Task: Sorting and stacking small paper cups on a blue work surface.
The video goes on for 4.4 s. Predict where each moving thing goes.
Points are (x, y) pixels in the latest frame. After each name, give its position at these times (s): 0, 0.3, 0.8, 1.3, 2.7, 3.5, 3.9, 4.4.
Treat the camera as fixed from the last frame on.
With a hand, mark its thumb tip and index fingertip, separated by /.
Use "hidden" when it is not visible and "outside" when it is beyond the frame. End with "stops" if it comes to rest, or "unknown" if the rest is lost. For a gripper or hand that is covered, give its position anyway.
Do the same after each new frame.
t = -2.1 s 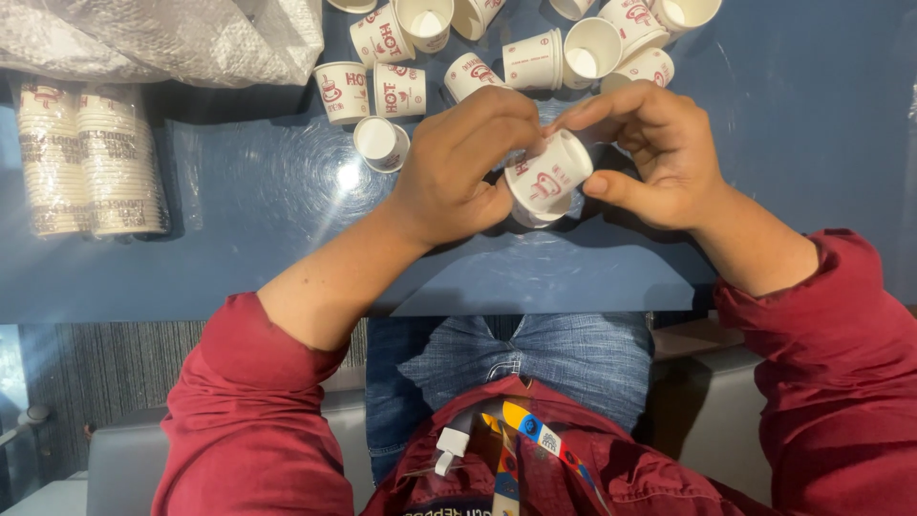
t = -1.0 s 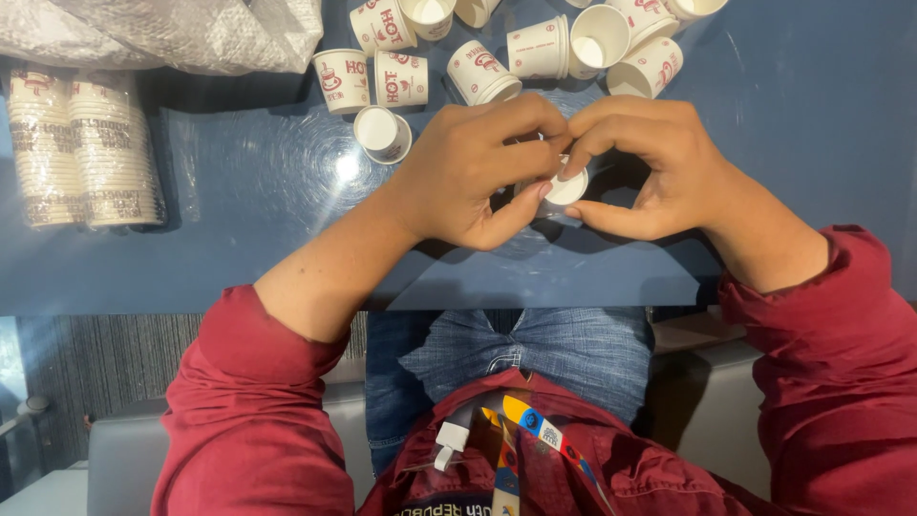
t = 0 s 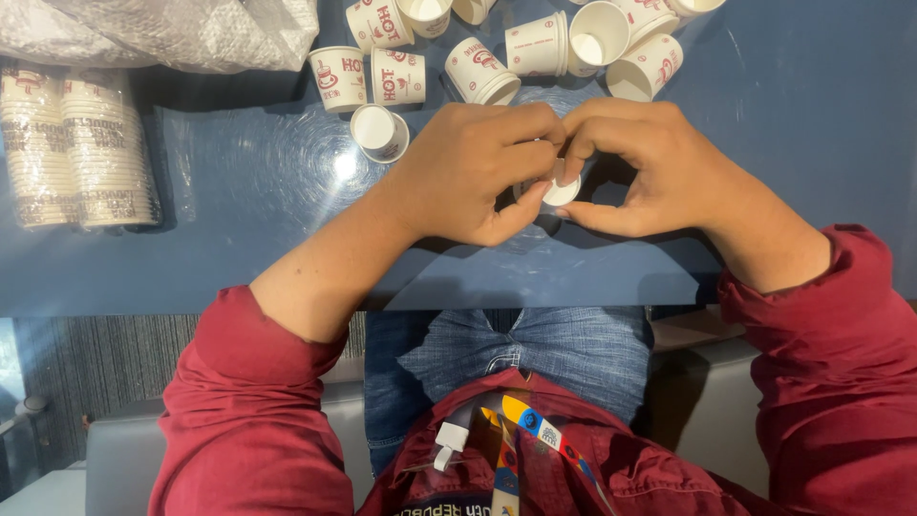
white paper cup with red print: (476, 69) (476, 69) (476, 69) (498, 76) (575, 123) (579, 160) (573, 180) (561, 184)
left hand: (544, 187)/(538, 174) (548, 189)/(537, 176) (499, 101)/(508, 72) (501, 172)/(490, 78) (567, 161)/(565, 88) (571, 196)/(583, 133) (561, 190)/(565, 165) (548, 179)/(550, 168)
right hand: (564, 209)/(577, 175) (569, 209)/(575, 178) (618, 150)/(624, 131) (606, 130)/(597, 120) (599, 145)/(632, 58) (590, 194)/(611, 114) (580, 200)/(590, 142) (578, 201)/(578, 151)

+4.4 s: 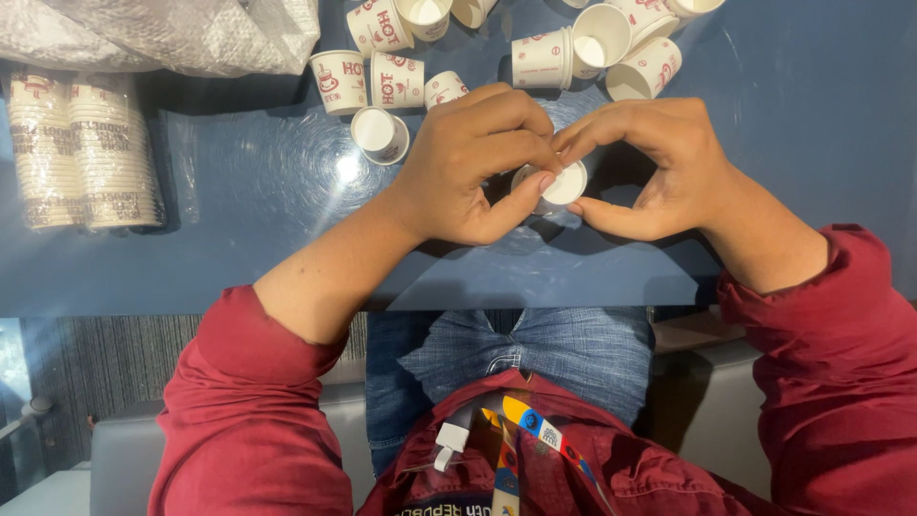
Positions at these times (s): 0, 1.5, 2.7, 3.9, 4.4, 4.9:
white paper cup with red print: (447, 93) hidden (676, 59) (587, 116) (585, 144) (573, 159)
white paper cup with red print: hidden hidden (526, 41) (479, 58) stops
left hand: (546, 179)/(548, 168) (482, 100)/(509, 82) (525, 86)/(491, 26) (577, 171)/(560, 108) (565, 168)/(564, 125) (560, 184)/(564, 143)
right hand: (576, 201)/(575, 152) (640, 106)/(609, 84) (704, 78)/(698, 10) (611, 135)/(642, 50) (612, 160)/(634, 83) (590, 179)/(597, 147)

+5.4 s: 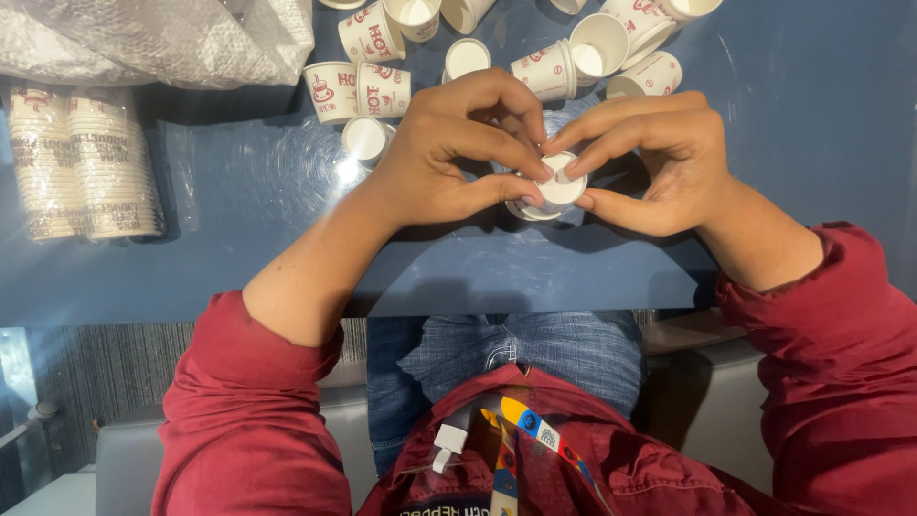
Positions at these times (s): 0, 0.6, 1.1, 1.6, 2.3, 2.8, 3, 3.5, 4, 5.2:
white paper cup with red print: (555, 182) (545, 188) (537, 184) (533, 193) stops
white paper cup with red print: (467, 63) (467, 63) (467, 63) (479, 77) (533, 84) (548, 84) (559, 76) (663, 64) (613, 74) (576, 147)
white paper cup with red print: hidden hidden hidden hidden hidden hidden (506, 88) (471, 68) hidden (459, 71)
left hand: (537, 202)/(543, 174) (528, 203)/(535, 187) (474, 95)/(503, 35) (482, 110)/(488, 28) (545, 143)/(497, 25) (536, 132)/(509, 51) (524, 123)/(497, 55) (474, 103)/(445, 30) (533, 130)/(513, 61) (550, 172)/(566, 117)
right hand: (579, 195)/(579, 171) (577, 203)/(579, 190) (585, 212)/(580, 157) (564, 217)/(567, 151) (568, 258)/(539, 114) (569, 255)/(538, 118) (575, 246)/(552, 109) (661, 135)/(676, 75) (631, 108)/(664, 51) (614, 136)/(621, 93)

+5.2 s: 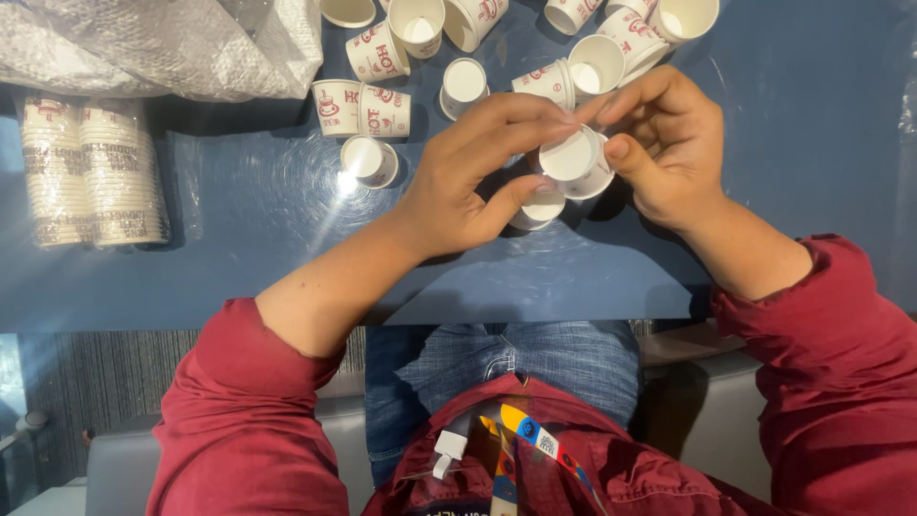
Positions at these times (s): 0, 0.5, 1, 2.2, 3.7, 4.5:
white paper cup with red print: (576, 159) (563, 155) (561, 189) (540, 203) stops
left hand: (551, 183)/(566, 131) (556, 193)/(543, 144) (546, 200)/(551, 173) (527, 200)/(538, 184) (488, 152)/(492, 147) (493, 128)/(492, 65)
right hand: (611, 149)/(618, 109) (571, 206)/(599, 119) (569, 215)/(584, 177) (555, 225)/(562, 191) (607, 446)/outside (614, 142)/(646, 164)

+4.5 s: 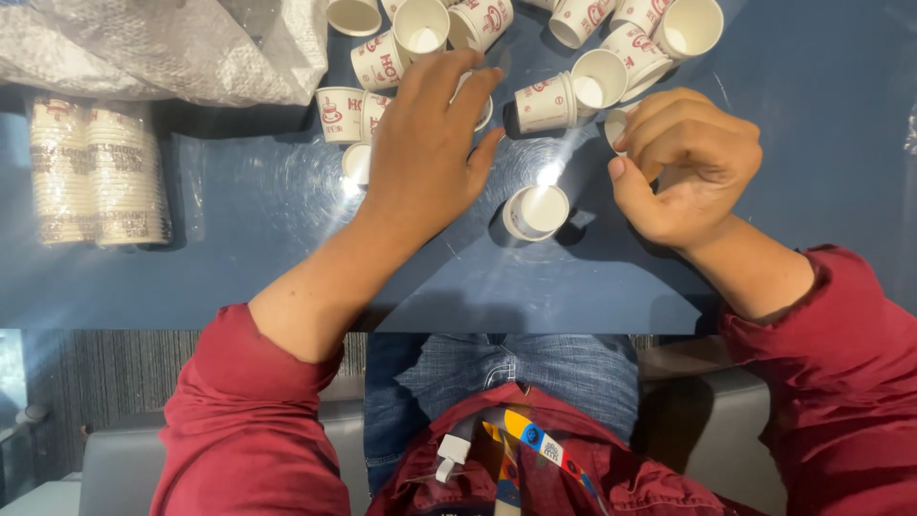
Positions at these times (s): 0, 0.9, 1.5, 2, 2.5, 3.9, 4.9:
white paper cup with red print: (474, 103) (558, 154) (565, 179) (553, 198) (549, 201) (542, 205) (536, 212)
white paper cup with red print: (543, 105) (543, 105) (543, 105) (543, 105) (543, 105) (543, 105) (527, 122)
left hand: (498, 135)/(499, 74) (543, 185)/(551, 119) (546, 193)/(551, 162) (533, 218)/(530, 204) (527, 215)/(525, 204) (531, 221)/(513, 213) (529, 149)/(526, 100)
right hand: (615, 150)/(645, 171) (565, 195)/(591, 126) (587, 205)/(612, 158) (569, 217)/(578, 182) (569, 214)/(575, 190) (549, 228)/(568, 199) (566, 167)/(568, 142)

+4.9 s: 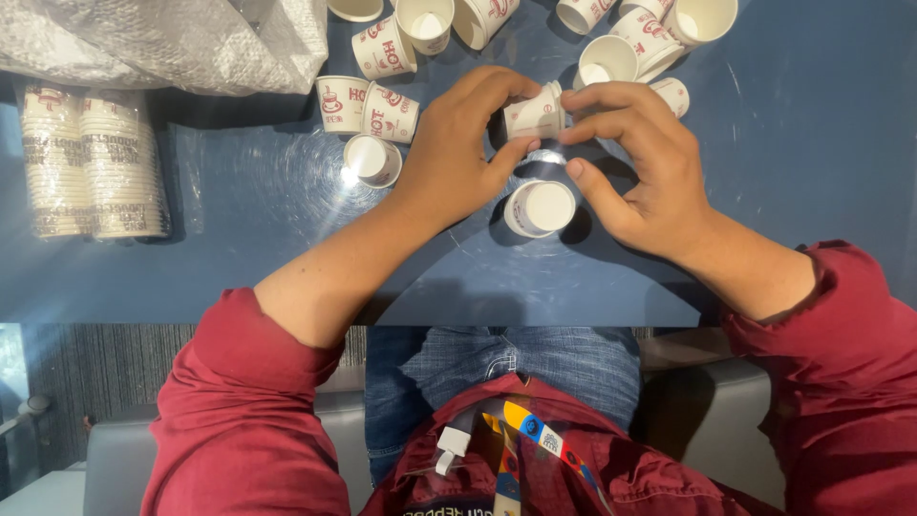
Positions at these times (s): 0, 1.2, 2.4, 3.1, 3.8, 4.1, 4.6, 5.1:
white paper cup with red print: (532, 115) (515, 98) (540, 48) stops
white paper cup with red print: (557, 109) (617, 84) (617, 87) (628, 102) (619, 119) (596, 132) (610, 123) (582, 167)
left hand: (533, 143)/(531, 91) (503, 129)/(523, 47) (524, 109)/(524, 58) (554, 269)/(562, 97) (557, 266)/(558, 142) (561, 223)/(549, 131) (551, 177)/(565, 134) (556, 186)/(570, 133)
right hand: (572, 162)/(575, 136) (619, 128)/(663, 97) (615, 126)/(668, 80) (625, 142)/(690, 100) (609, 162)/(679, 117) (596, 169)/(648, 129) (628, 151)/(656, 95) (606, 193)/(607, 139)

